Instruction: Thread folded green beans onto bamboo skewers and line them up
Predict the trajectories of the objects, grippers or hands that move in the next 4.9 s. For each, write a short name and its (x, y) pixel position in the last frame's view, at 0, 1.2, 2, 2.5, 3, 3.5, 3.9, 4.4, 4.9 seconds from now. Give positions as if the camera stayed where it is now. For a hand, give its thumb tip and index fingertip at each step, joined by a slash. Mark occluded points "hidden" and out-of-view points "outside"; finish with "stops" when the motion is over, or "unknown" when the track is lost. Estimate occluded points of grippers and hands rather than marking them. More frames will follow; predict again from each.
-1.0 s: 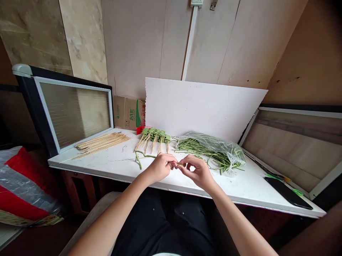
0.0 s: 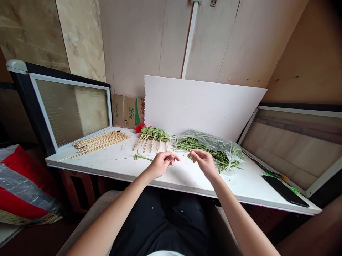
long green bean: (148, 158) (147, 155) (180, 156) (166, 149) (166, 162) (166, 163) (175, 153) (177, 153) (180, 155)
left hand: (176, 154)/(179, 161) (175, 155)/(174, 155) (170, 164)/(171, 166) (170, 151)/(167, 155) (169, 148)/(168, 152) (168, 156)/(161, 163) (185, 165)/(183, 169) (185, 166)/(183, 173) (184, 162)/(182, 172)
right hand: (191, 153)/(189, 152) (188, 150)/(187, 149) (203, 148)/(202, 148) (203, 146)/(198, 140) (181, 179)/(180, 171) (183, 165)/(181, 167) (184, 161)/(184, 165) (184, 164)/(187, 167) (185, 162)/(187, 165)

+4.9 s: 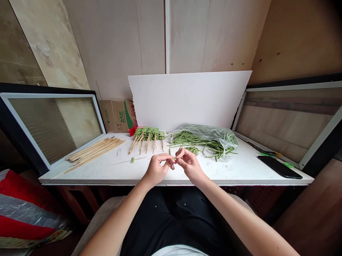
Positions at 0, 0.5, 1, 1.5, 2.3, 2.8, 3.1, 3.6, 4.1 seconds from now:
long green bean: (170, 151) (168, 151) (160, 156) (161, 156) (169, 158) (168, 159) (168, 160) (171, 162) (172, 162)
left hand: (176, 158)/(175, 168) (166, 152)/(166, 157) (155, 146)/(155, 149) (157, 147)/(158, 149) (173, 163)/(172, 155) (172, 160)/(172, 163) (172, 160)/(171, 166) (166, 162)/(172, 169) (168, 163)/(171, 171)
right hand: (176, 158)/(179, 160) (191, 144)/(192, 148) (190, 145)/(190, 146) (189, 143)/(189, 145) (174, 154)/(173, 155) (172, 163)/(172, 159) (173, 161)/(173, 159) (173, 158)/(175, 162) (177, 160)/(176, 161)

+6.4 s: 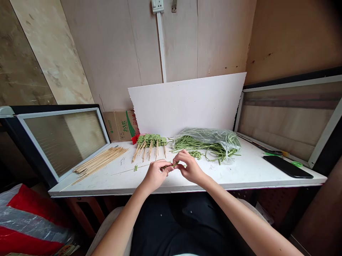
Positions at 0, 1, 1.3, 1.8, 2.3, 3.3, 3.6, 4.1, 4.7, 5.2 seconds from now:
long green bean: (168, 166) (169, 162) (168, 162) (169, 163) (166, 166) (168, 167) (169, 166) (160, 160) (162, 161) (164, 164)
short green bean piece: hidden (185, 154) (188, 161) (186, 163) hidden hidden hidden (185, 164) (185, 164) hidden
short green bean piece: hidden hidden hidden hidden hidden hidden hidden (185, 152) (188, 161) hidden
left hand: (173, 166)/(174, 169) (169, 162)/(170, 167) (169, 161)/(171, 162) (170, 163)/(173, 163) (173, 166)/(169, 160) (174, 165)/(174, 172) (173, 164)/(172, 173) (163, 155)/(165, 160) (166, 158)/(169, 160) (173, 163)/(170, 157)
right hand: (175, 163)/(173, 166) (183, 155)/(183, 155) (186, 161)/(184, 161) (192, 164)/(185, 162) (170, 169)/(168, 167) (173, 165)/(175, 168) (171, 165)/(175, 167) (185, 152)/(183, 154) (187, 160)/(186, 161) (169, 168)/(167, 165)

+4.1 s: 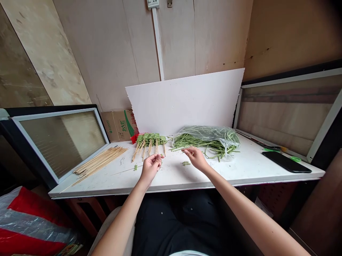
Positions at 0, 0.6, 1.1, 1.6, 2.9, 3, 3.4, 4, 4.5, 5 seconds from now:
long green bean: (159, 159) (161, 159) (163, 163) (168, 162) (157, 164) (157, 165) (150, 170) (151, 169) (161, 164) (160, 166)
short green bean piece: (184, 150) (187, 159) hidden hidden (184, 161) (184, 161) hidden hidden hidden hidden
left hand: (162, 154)/(164, 158) (165, 157)/(168, 158) (172, 162)/(169, 156) (172, 163)/(170, 161) (164, 158)/(166, 164) (165, 159)/(167, 164) (168, 162)/(169, 166) (171, 164)/(170, 155) (168, 163)/(169, 162) (169, 163)/(170, 163)
right hand: (184, 150)/(182, 152) (186, 158)/(186, 159) (168, 166)/(166, 164) (172, 162)/(171, 159) (191, 143)/(190, 144) (188, 148)/(187, 149) (186, 158)/(186, 159) (168, 170)/(166, 166) (175, 159)/(173, 158) (171, 162)/(170, 162)

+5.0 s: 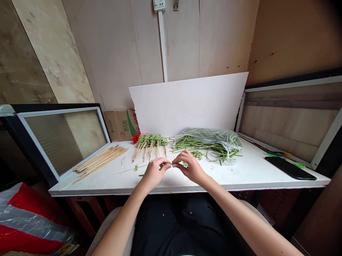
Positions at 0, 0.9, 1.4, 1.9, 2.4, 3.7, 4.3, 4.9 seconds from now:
long green bean: (162, 167) (165, 168) (167, 169) (166, 167) (165, 170) (167, 173) (169, 167) (170, 169)
left hand: (171, 165)/(172, 165) (171, 168)/(174, 171) (173, 168)/(173, 176) (173, 164)/(174, 169) (176, 166)/(174, 174) (175, 166)/(174, 158) (175, 166)/(175, 166) (173, 167)/(175, 173)
right hand: (174, 164)/(172, 164) (174, 165)/(171, 167) (173, 166)/(173, 168) (175, 163)/(172, 164) (183, 154)/(183, 156) (173, 169)/(172, 170) (174, 167)/(173, 166) (174, 165)/(175, 169)

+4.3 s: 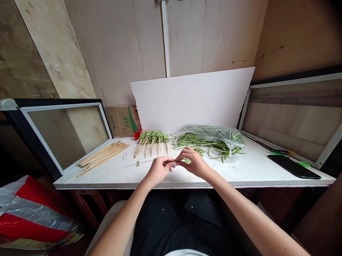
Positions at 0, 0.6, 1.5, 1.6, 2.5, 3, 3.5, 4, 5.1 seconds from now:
long green bean: (171, 164) (172, 165) (159, 182) (160, 182) (170, 179) (172, 164) (174, 165) (165, 176) (172, 164)
right hand: (176, 163)/(175, 162) (176, 161)/(177, 165) (189, 165)/(187, 165) (191, 166)/(189, 164) (178, 162)/(177, 160) (179, 159)/(177, 161) (179, 161)/(179, 163) (187, 167)/(188, 165) (177, 164)/(176, 162)

